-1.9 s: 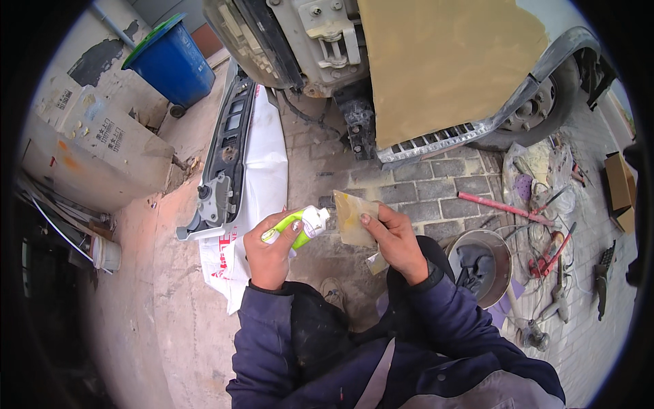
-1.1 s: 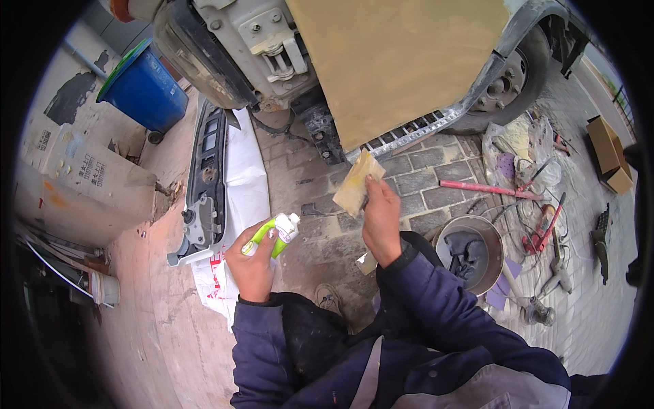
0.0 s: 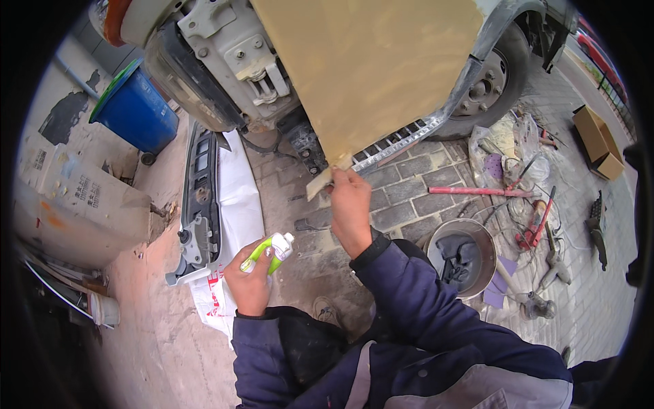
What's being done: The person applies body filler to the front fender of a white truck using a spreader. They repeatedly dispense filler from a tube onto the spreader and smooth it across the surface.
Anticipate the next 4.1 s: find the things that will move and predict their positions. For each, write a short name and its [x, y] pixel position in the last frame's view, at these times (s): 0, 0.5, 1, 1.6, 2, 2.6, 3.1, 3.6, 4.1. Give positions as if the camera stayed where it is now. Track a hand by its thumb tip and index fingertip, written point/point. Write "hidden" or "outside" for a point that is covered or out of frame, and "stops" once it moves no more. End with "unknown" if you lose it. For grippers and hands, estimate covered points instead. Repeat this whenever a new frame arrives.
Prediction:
green and white filler tube: [270, 251] [274, 251] [275, 248] [278, 246] [278, 245] [280, 245] [283, 246] [288, 242] [289, 246]
beige filler spreader: [327, 177] [345, 168] [352, 168] [354, 159] [351, 152] [410, 43] [402, 58] [293, 102] [382, 7]
left hand: [269, 250]/[265, 241] [270, 249]/[267, 240] [272, 248]/[269, 239] [274, 245]/[273, 236] [276, 245]/[273, 238] [279, 247]/[276, 239] [281, 246]/[279, 238] [287, 243]/[285, 236] [286, 248]/[284, 238]
right hand: [333, 170]/[325, 169] [355, 157]/[347, 158] [362, 168]/[353, 166] [367, 155]/[356, 156] [360, 142]/[352, 148] [406, 59]/[412, 40] [403, 82]/[400, 61] [303, 122]/[292, 92] [372, 31]/[384, 2]

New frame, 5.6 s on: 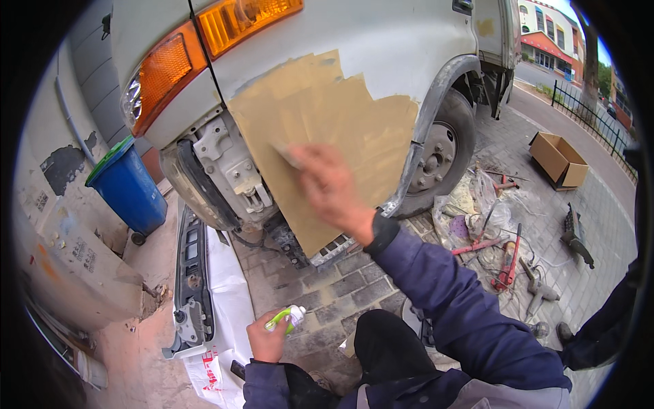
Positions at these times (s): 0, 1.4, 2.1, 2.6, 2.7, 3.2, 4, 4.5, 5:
green and white filler tube: [287, 318] [270, 316] [273, 313] [275, 316] [274, 317] [277, 311] [280, 313] [280, 313] [286, 311]
beige filler spreader: [287, 156] [307, 294] [352, 250] [420, 127] [415, 125] [325, 155] [334, 120] [420, 121] [339, 115]
left hand: [284, 320]/[283, 312] [268, 315]/[266, 307] [270, 313]/[267, 308] [273, 315]/[269, 310] [272, 316]/[269, 310] [275, 311]/[273, 306] [278, 313]/[276, 307] [278, 313]/[276, 308] [285, 310]/[283, 305]
right hand: [305, 172]/[291, 148] [310, 286]/[299, 284] [361, 239]/[352, 244] [425, 115]/[414, 116] [418, 115]/[407, 118] [330, 172]/[326, 157] [327, 142]/[338, 117] [426, 109]/[413, 110] [337, 137]/[341, 112]

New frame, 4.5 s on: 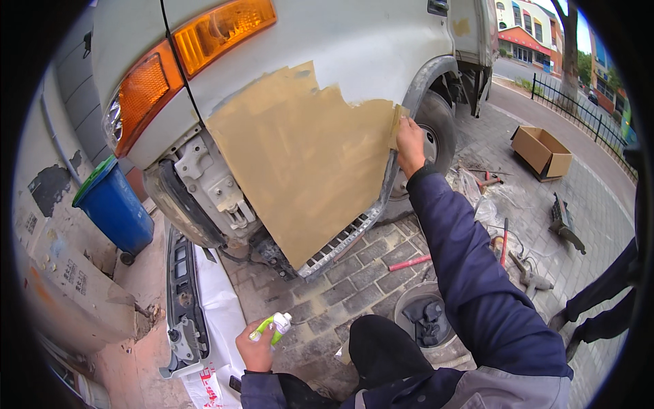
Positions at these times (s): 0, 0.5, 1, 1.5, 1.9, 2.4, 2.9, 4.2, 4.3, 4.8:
beige filler spreader: [399, 126] [316, 125] [397, 142] [387, 128] [402, 145] [398, 135] [399, 145] [370, 134] [364, 136] [381, 137]
right hand: [404, 113]/[391, 115] [315, 147]/[318, 122] [398, 137]/[390, 138] [380, 130]/[382, 128] [406, 134]/[396, 133] [398, 124]/[389, 125] [405, 137]/[393, 135] [370, 140]/[368, 132] [361, 147]/[362, 134] [371, 146]/[377, 132]

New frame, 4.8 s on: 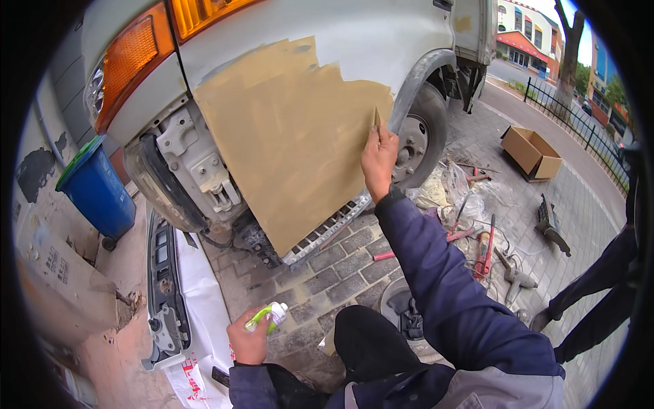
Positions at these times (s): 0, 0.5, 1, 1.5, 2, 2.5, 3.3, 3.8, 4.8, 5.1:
green and white filler tube: [268, 316] [268, 317] [264, 319] [263, 323] [268, 320] [267, 315] [255, 322] [239, 321] [244, 320] [242, 325]
beige filler spreader: [376, 123] [362, 146] [325, 136] [388, 142] [382, 148] [323, 177] [288, 302] [340, 165] [249, 190] [285, 76]
left hand: [265, 318]/[263, 310] [266, 318]/[263, 310] [262, 320]/[260, 312] [262, 325]/[259, 316] [266, 321]/[263, 312] [266, 316]/[263, 307] [250, 323]/[247, 317] [238, 319]/[233, 314] [242, 320]/[239, 315] [240, 324]/[237, 319]
right hand: [365, 131]/[372, 117] [361, 158]/[359, 148] [324, 154]/[327, 132] [375, 136]/[370, 139] [383, 147]/[375, 147] [327, 191]/[325, 174] [294, 304]/[285, 304] [343, 168]/[336, 172] [262, 201]/[251, 178] [300, 96]/[280, 75]

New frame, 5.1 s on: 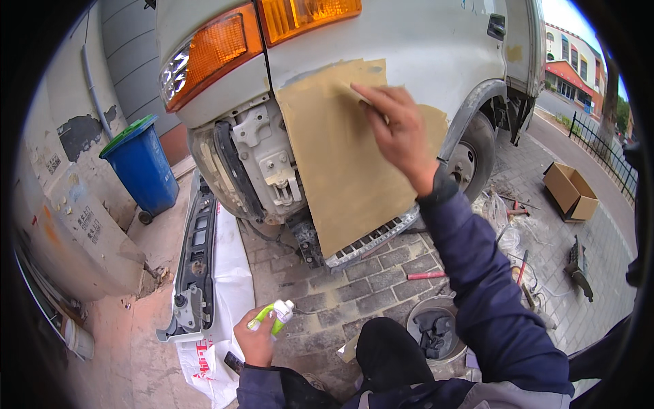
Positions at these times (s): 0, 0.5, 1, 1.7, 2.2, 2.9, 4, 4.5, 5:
green and white filler tube: [273, 315] [278, 312] [279, 313] [278, 315] [278, 315] [283, 316] stops
beige filler spreader: [358, 92] [363, 137] [352, 105] [338, 88] [338, 81] [308, 102] [324, 102] [316, 118] [383, 96]
left hand: [272, 314]/[270, 309] [276, 311]/[274, 306] [277, 314]/[275, 309] [277, 314]/[275, 309] [276, 314]/[275, 309] [282, 316]/[279, 311] stops
right hand: [368, 112]/[353, 90] [379, 143]/[356, 130] [368, 120]/[345, 101] [356, 105]/[330, 84] [361, 91]/[337, 75] [329, 120]/[300, 97] [348, 116]/[319, 96] [347, 124]/[321, 108] [395, 113]/[378, 88]

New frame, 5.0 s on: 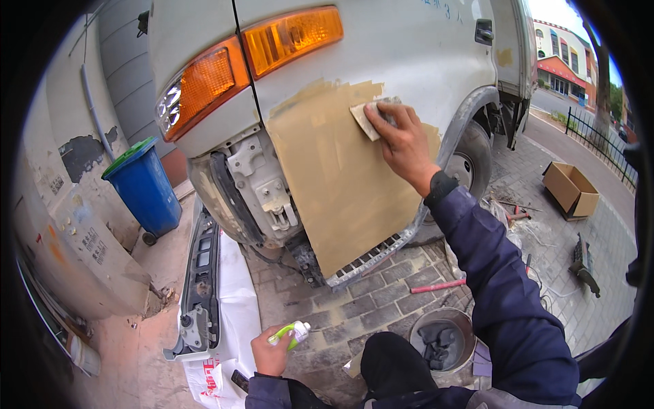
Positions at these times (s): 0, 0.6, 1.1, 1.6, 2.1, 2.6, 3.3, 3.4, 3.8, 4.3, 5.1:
beige filler spreader: [373, 117] [382, 128] [369, 93] [385, 115] [369, 184] [343, 166] [336, 184] [345, 230] [341, 230] [336, 282] [337, 233]
right hand: [386, 133]/[367, 110] [393, 144]/[375, 119] [392, 104]/[373, 86] [405, 125]/[385, 109] [385, 192]/[365, 175] [360, 184]/[341, 162] [352, 199]/[335, 181] [358, 240]/[340, 224] [355, 244]/[335, 228] [349, 295]/[335, 280] [354, 246]/[326, 245]

